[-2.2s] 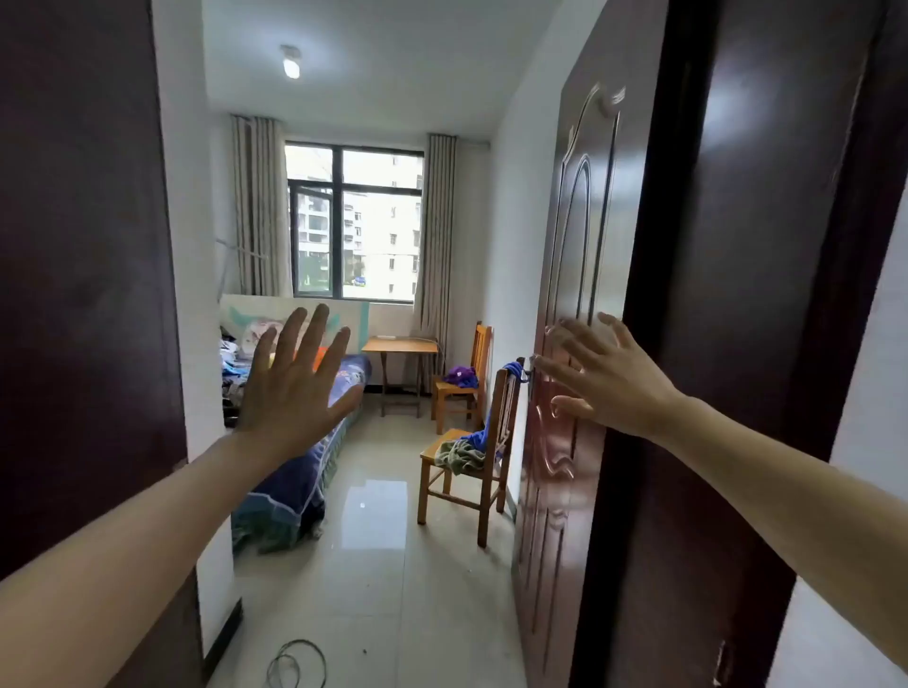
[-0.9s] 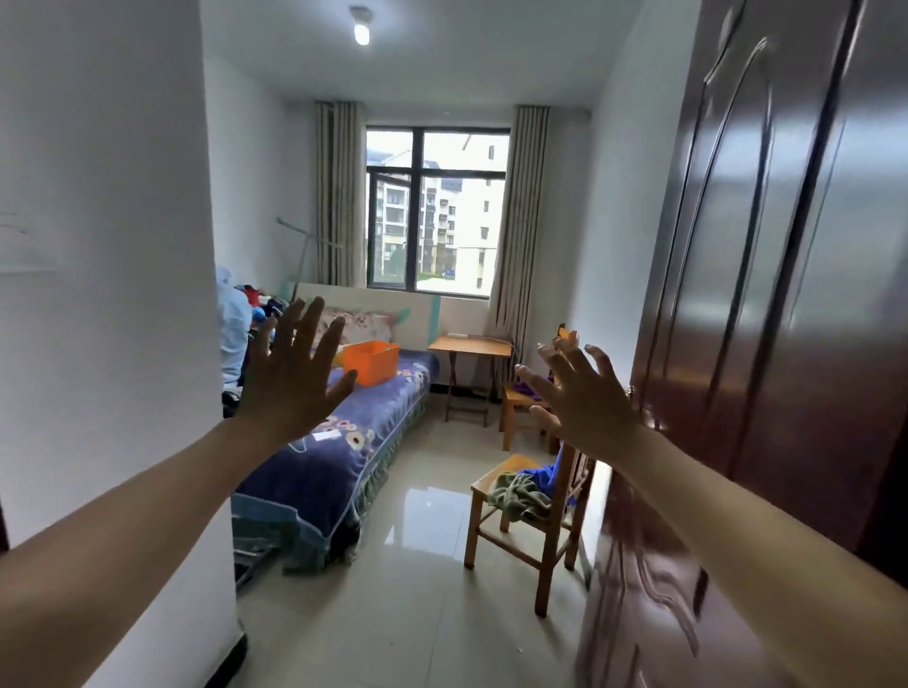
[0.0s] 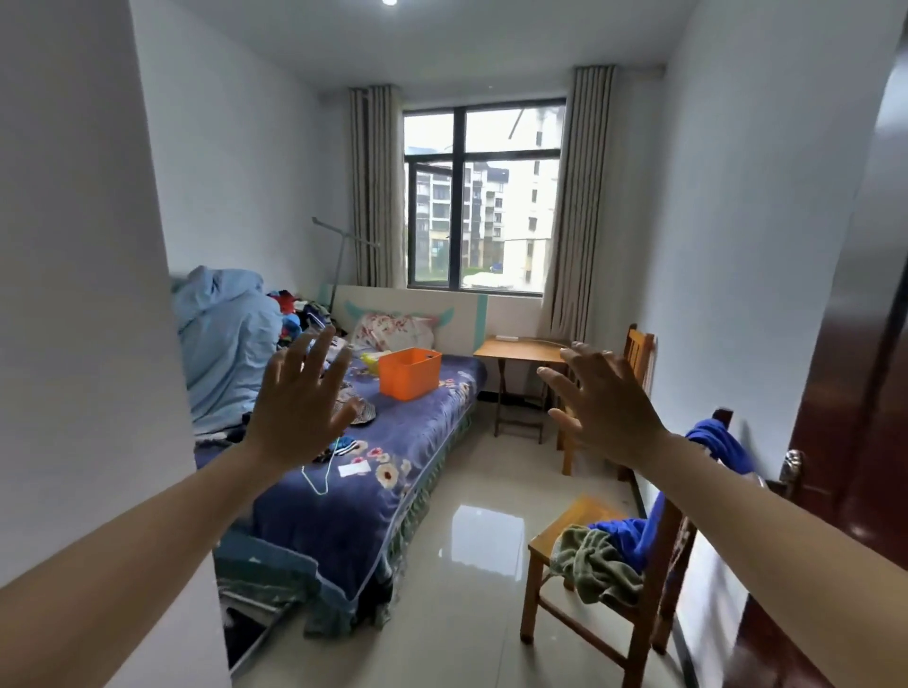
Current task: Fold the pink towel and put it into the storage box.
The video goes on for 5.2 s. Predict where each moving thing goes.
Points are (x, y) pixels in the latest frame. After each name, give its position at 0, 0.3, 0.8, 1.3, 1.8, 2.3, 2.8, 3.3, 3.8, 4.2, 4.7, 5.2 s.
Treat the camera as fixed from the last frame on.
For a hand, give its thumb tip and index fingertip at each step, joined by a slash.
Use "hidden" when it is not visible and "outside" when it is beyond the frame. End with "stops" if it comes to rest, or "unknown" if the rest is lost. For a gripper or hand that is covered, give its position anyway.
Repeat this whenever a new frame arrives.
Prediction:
left hand: (356, 395)/(340, 348) (362, 385)/(347, 353) (372, 323)/(359, 316) (436, 342)/(428, 331) (455, 324)/(450, 313) (467, 312)/(462, 310) (510, 314)/(508, 308) (516, 337)/(514, 332) (534, 340)/(532, 337) (563, 343)/(561, 342) (573, 352)/(571, 352) (587, 361)/(589, 364)
right hand: (557, 426)/(551, 367) (526, 419)/(517, 374) (480, 353)/(478, 323) (524, 364)/(522, 340) (520, 348)/(519, 326) (527, 331)/(529, 316) (565, 334)/(567, 321) (566, 347)/(567, 340) (580, 352)/(581, 347) (598, 348)/(601, 349) (601, 356)/(603, 358) (603, 362)/(606, 364)

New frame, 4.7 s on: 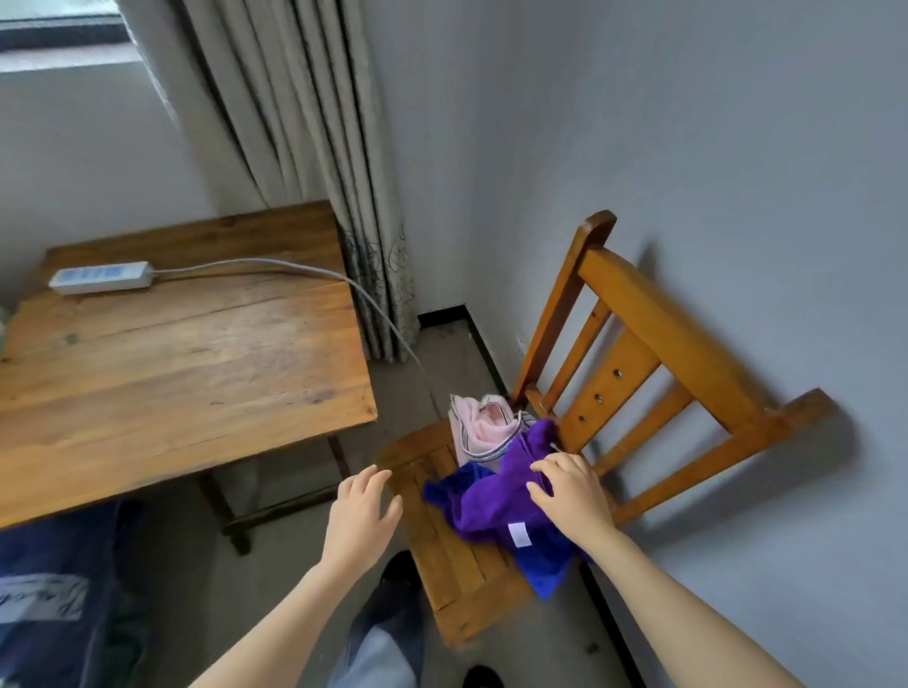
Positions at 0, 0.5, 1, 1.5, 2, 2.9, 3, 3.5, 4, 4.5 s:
pink towel with striped border: (484, 428) (484, 428) (484, 428) (483, 422) (482, 409) (487, 302) (490, 279) (494, 315) (463, 408) (480, 406)
left hand: (397, 487)/(386, 461) (447, 414)/(450, 405) (447, 433)/(450, 422) (456, 458)/(473, 446) (450, 418)/(453, 418) (458, 249)/(451, 242) (467, 243)/(458, 236) (449, 294)/(446, 286) (494, 338)/(496, 336) (482, 326)/(487, 322)
right hand: (528, 472)/(528, 452) (513, 429)/(518, 418) (484, 466)/(487, 452) (491, 441)/(488, 441) (508, 416)/(501, 415) (536, 158)/(528, 168) (554, 99)/(546, 107) (634, 207)/(627, 205) (459, 394)/(473, 391) (524, 374)/(515, 381)

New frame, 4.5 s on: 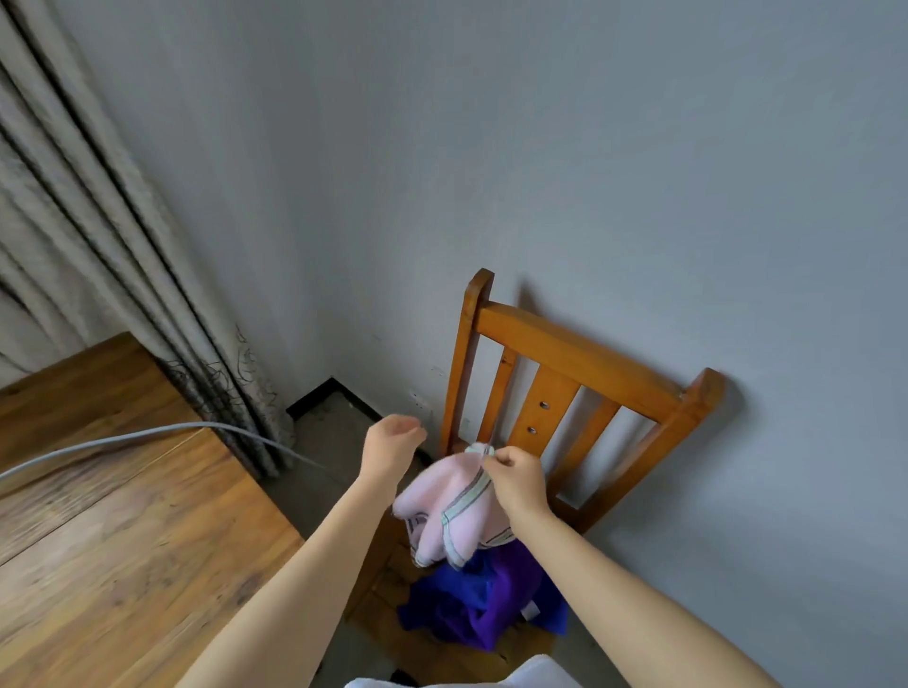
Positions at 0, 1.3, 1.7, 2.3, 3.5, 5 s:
pink towel with striped border: (454, 508) (443, 515) (456, 491) (400, 402) outside (479, 613)
left hand: (421, 427)/(421, 419) (449, 477)/(456, 472) (420, 520)/(421, 502) (244, 341)/(256, 342) outside outside/(374, 686)
right hand: (485, 456)/(486, 470) (458, 479)/(438, 464) (495, 409)/(482, 401) (532, 252)/(531, 246) (701, 546)/(695, 544) (525, 497)/(523, 499)

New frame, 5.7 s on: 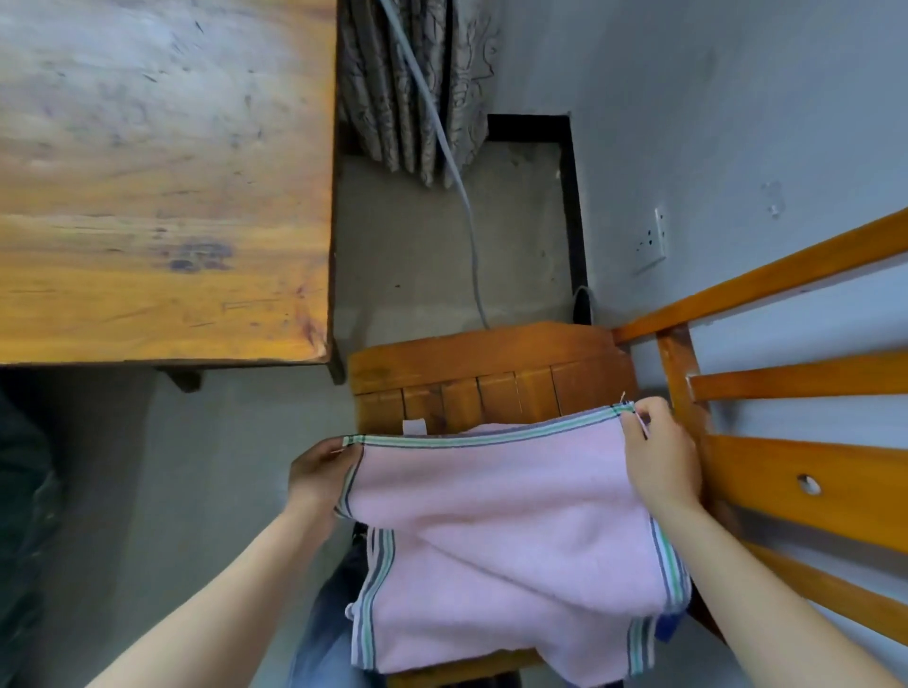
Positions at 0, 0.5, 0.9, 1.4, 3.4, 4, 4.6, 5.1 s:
pink towel with striped border: (504, 546) (511, 543) (512, 544) (516, 538) (646, 577) outside (498, 636) (487, 573)
left hand: (358, 447)/(360, 440) (384, 463)/(388, 470) (394, 459)/(402, 455) (386, 429)/(390, 451) outside outside outside (316, 564)/(324, 551)
right hand: (630, 411)/(632, 420) (615, 426)/(611, 431) (604, 417)/(622, 391) (639, 405)/(634, 409) unknown

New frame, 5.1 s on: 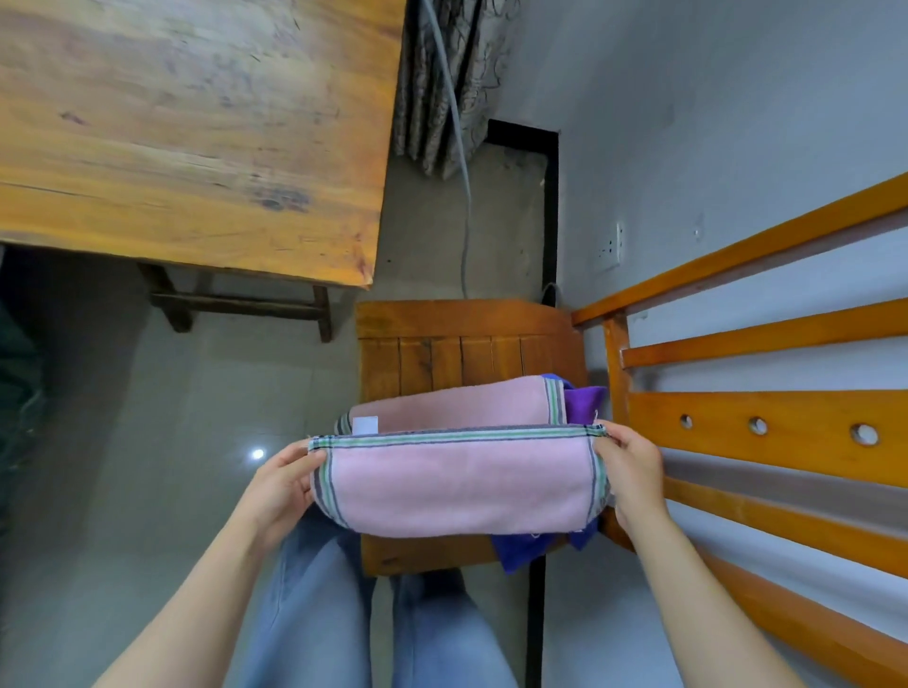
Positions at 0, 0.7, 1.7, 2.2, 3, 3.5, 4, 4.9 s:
pink towel with striped border: (461, 465) (451, 441) (476, 435) (520, 439) (477, 457) (472, 450) (454, 451) (453, 446)
left hand: (327, 453)/(335, 444) (332, 401)/(333, 393) (461, 460)/(461, 423) (500, 482)/(506, 444) (418, 476)/(392, 469) (412, 501)/(410, 502) (399, 490)/(418, 490) (428, 581)/(416, 498)
right hand: (587, 432)/(584, 427) (555, 366)/(551, 355) (574, 419)/(575, 424) (618, 456)/(623, 461) (521, 489)/(534, 477) (480, 462)/(483, 460) (422, 479)/(417, 472) (495, 527)/(470, 489)

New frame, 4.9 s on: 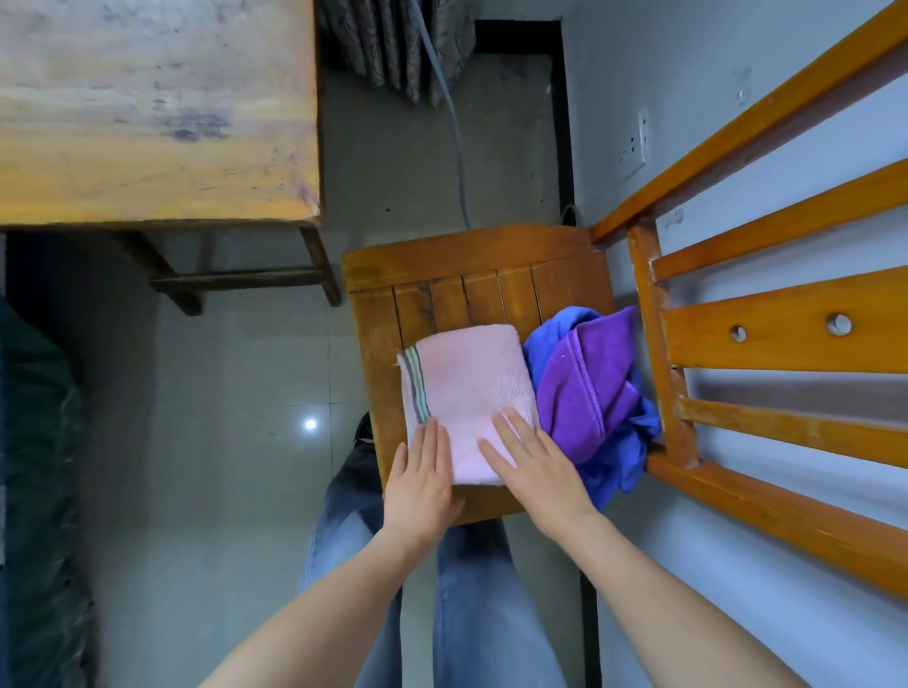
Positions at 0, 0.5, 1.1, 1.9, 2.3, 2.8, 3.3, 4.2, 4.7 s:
left hand: (457, 539)/(436, 456) (421, 451)/(430, 413) (414, 448)/(436, 425) unknown
right hand: (522, 478)/(489, 441) (514, 488)/(491, 442) (541, 489)/(515, 441) unknown

